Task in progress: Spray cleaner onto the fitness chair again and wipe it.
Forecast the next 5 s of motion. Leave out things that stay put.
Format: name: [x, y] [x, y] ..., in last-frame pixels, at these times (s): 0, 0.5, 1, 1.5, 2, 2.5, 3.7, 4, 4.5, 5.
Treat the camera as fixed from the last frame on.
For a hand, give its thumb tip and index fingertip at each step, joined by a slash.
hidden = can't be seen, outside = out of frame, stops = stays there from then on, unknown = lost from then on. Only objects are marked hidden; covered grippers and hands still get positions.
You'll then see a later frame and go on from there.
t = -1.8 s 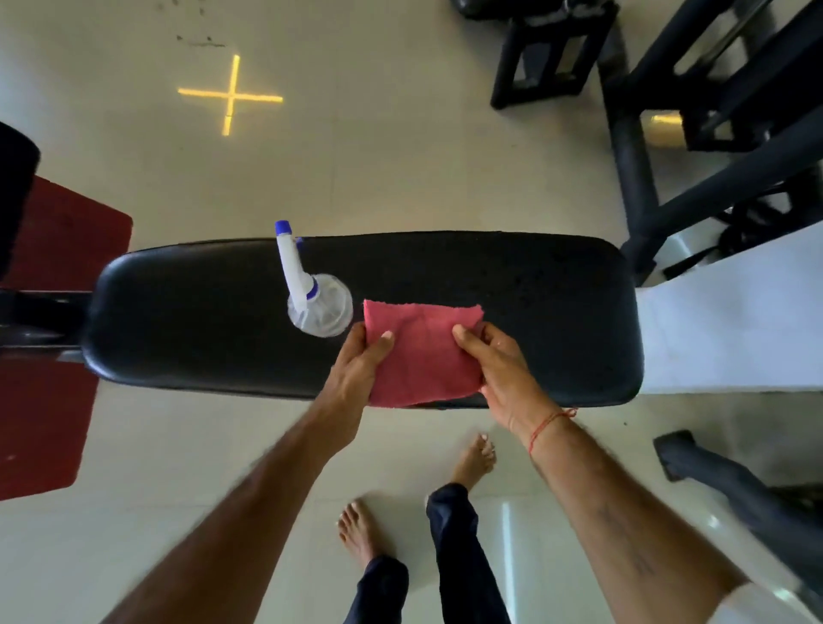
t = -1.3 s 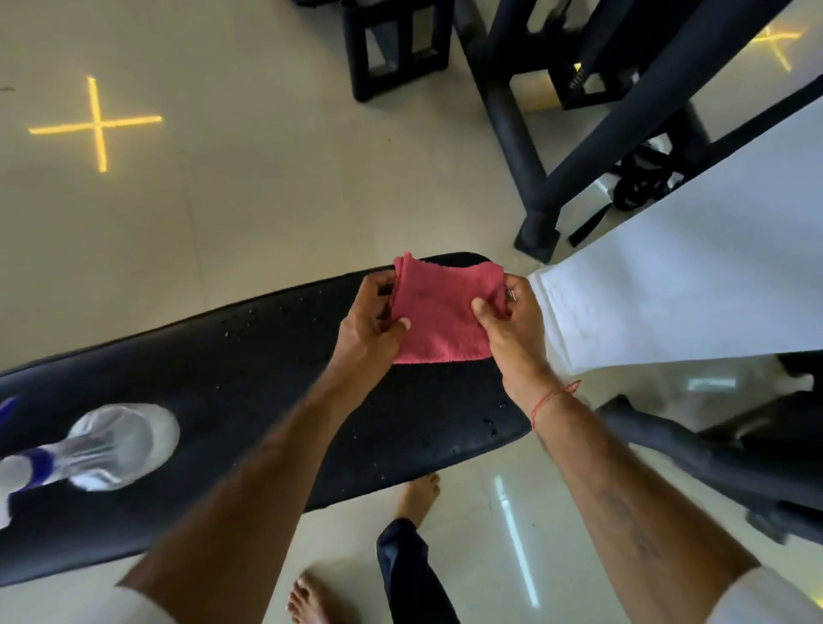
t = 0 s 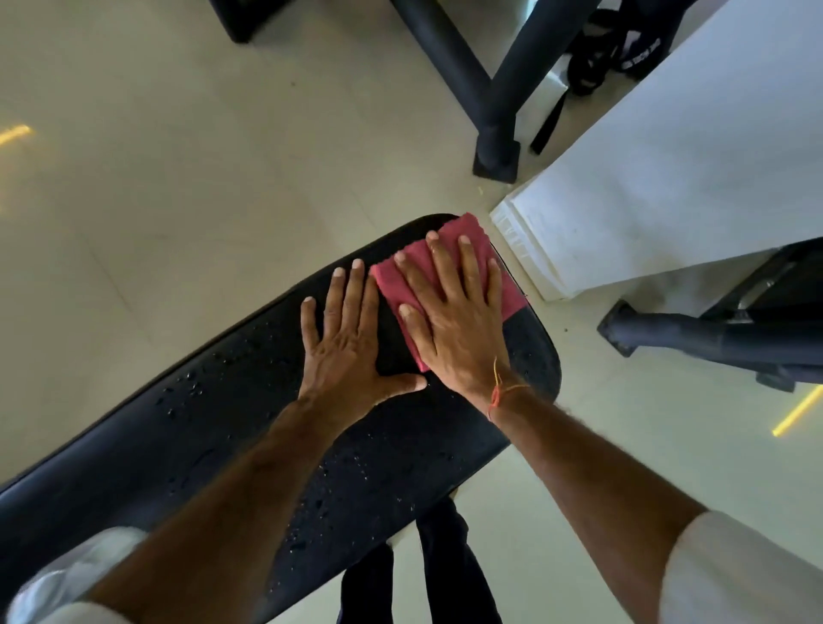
pink towel: [447, 283] [468, 311] [494, 344] [504, 370] [488, 398] [465, 362] [356, 301] [389, 332] [434, 403] [471, 418]
left hand: [431, 379]/[368, 270] [428, 379]/[366, 270] [453, 406]/[410, 313] [454, 413]/[433, 341] [428, 403]/[421, 346] [391, 405]/[374, 347] [319, 402]/[262, 354] [331, 409]/[279, 361] [375, 445]/[327, 394] [386, 478]/[346, 425]
right hand: [406, 302]/[412, 253] [429, 323]/[437, 271] [455, 347]/[473, 299] [484, 374]/[497, 328] [460, 413]/[474, 363] [425, 371]/[431, 320] [311, 324]/[305, 272] [362, 363]/[344, 314] [408, 440]/[388, 391] [433, 434]/[440, 382]

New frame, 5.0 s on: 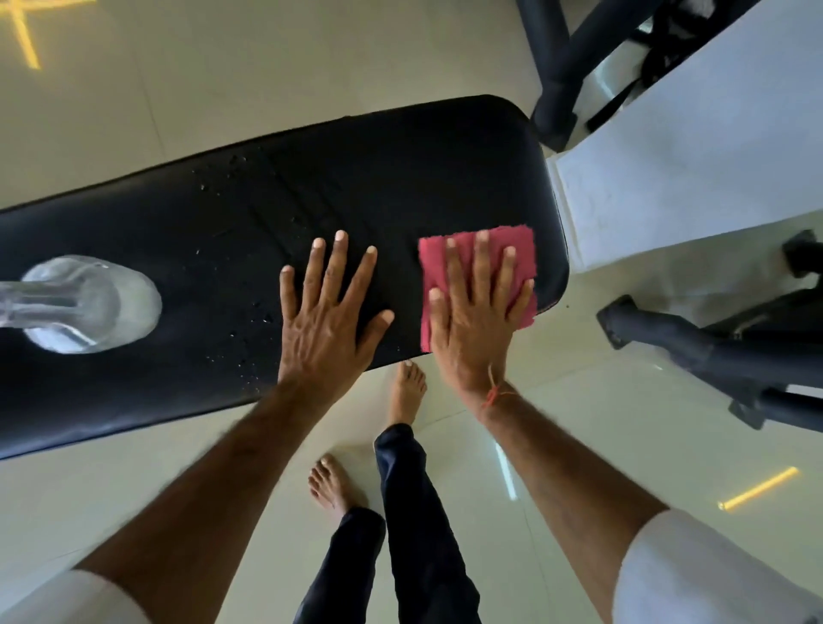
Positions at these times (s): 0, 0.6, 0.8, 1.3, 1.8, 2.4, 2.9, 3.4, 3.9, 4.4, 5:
pink towel: [477, 283] [384, 268] [352, 245] [317, 174] [311, 207] [236, 198] [253, 236] [280, 249] [286, 310] [234, 339] [277, 336]
left hand: [385, 307]/[362, 250] [298, 314]/[266, 260] [273, 291]/[245, 243] [268, 273]/[225, 223] [275, 284]/[215, 241] [275, 313]/[210, 284] [273, 329]/[199, 300] [265, 356]/[202, 323] [222, 389]/[174, 348] [201, 403]/[149, 364] [185, 395]/[144, 360]
right hand: [439, 285]/[458, 245] [337, 276]/[352, 226] [321, 264]/[312, 212] [272, 191]/[269, 142] [289, 237]/[260, 192] [206, 238]/[175, 189] [243, 280]/[196, 246] [253, 282]/[226, 232] [258, 338]/[239, 287] [196, 382]/[174, 326] [254, 373]/[235, 321]

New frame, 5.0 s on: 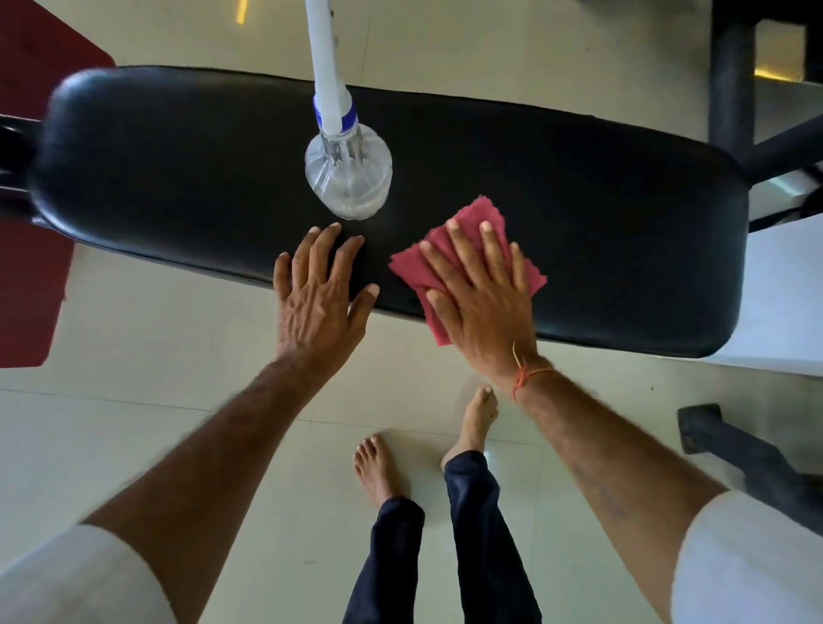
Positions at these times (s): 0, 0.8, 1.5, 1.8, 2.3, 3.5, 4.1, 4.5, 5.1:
pink towel: [467, 268] [538, 278] [493, 264] [493, 260] [529, 134] [462, 163] [456, 160] [483, 221] [463, 265]
left hand: [371, 283]/[351, 240] [418, 295]/[400, 247] [478, 250]/[449, 237] [456, 242]/[434, 234] [448, 109]/[474, 135] [432, 260]/[400, 239] [437, 253]/[399, 240] [441, 261]/[400, 238] [403, 273]/[383, 251]
right hand: [434, 290]/[436, 241] [499, 276]/[524, 237] [500, 251]/[546, 208] [514, 233]/[522, 231] [611, 85]/[565, 133] [427, 172]/[416, 122] [421, 182]/[400, 136] [448, 245]/[427, 197] [424, 282]/[421, 229]

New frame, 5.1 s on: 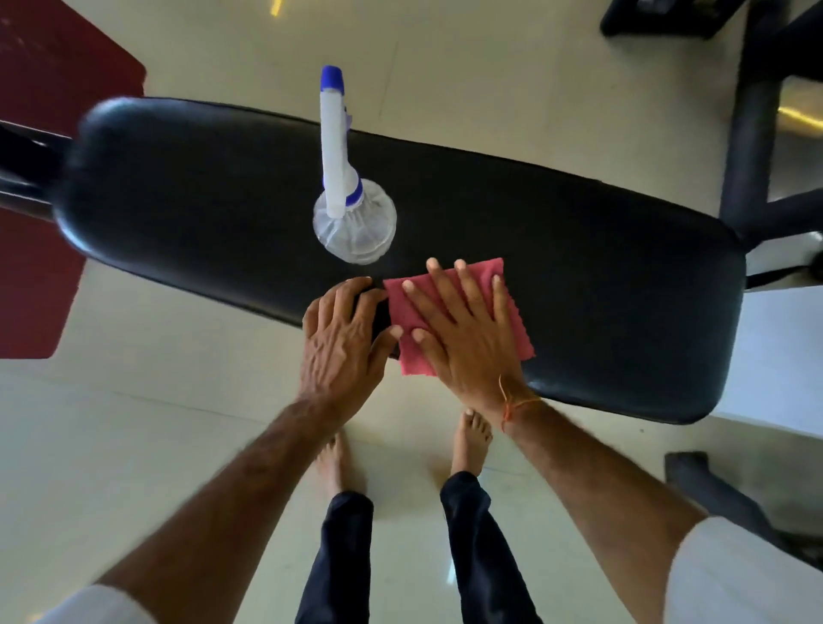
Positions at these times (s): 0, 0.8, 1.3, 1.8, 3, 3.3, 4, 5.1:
pink towel: [457, 318] [413, 325] [481, 325] [518, 324] [539, 203] [552, 229] [504, 337] [453, 311]
left hand: [396, 323]/[381, 296] [336, 301]/[323, 271] [384, 336]/[368, 296] [443, 332]/[431, 290] [480, 275]/[446, 229] [479, 295]/[446, 242] [448, 335]/[428, 290] [371, 272]/[320, 236]
right hand: [417, 331]/[419, 278] [369, 319]/[406, 281] [451, 310]/[486, 276] [494, 313]/[508, 270] [513, 201]/[511, 155] [527, 223]/[533, 176] [466, 334]/[488, 290] [408, 307]/[431, 257]

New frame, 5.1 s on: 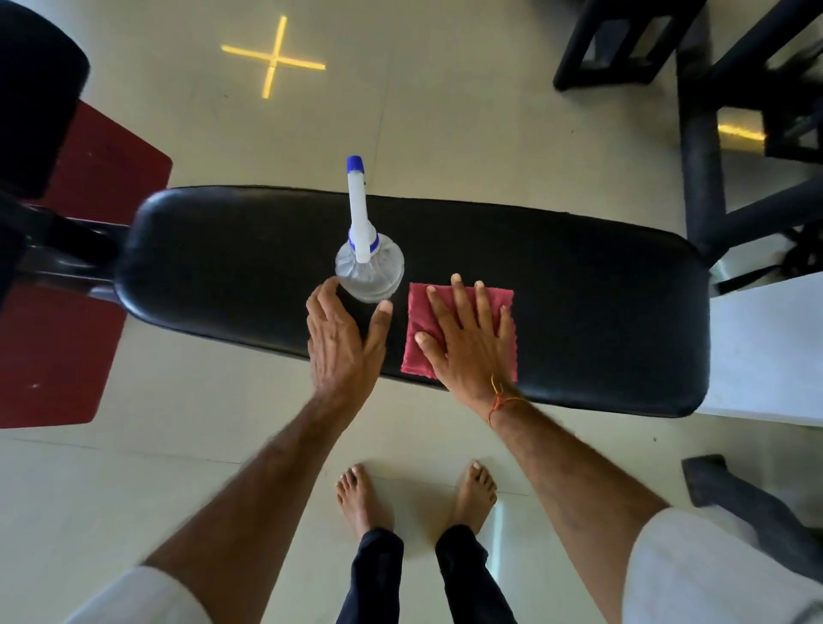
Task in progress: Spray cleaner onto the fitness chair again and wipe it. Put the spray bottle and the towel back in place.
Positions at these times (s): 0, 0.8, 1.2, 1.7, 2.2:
pink towel: [459, 333] [484, 320] outside hidden hidden
clear spray bottle with white and blue nozzle: [366, 252] [390, 272] [665, 512] hidden hidden
left hand: [388, 306]/[343, 282] [419, 251]/[404, 257] unknown
right hand: [420, 333]/[435, 290] [485, 292]/[492, 310] outside unknown

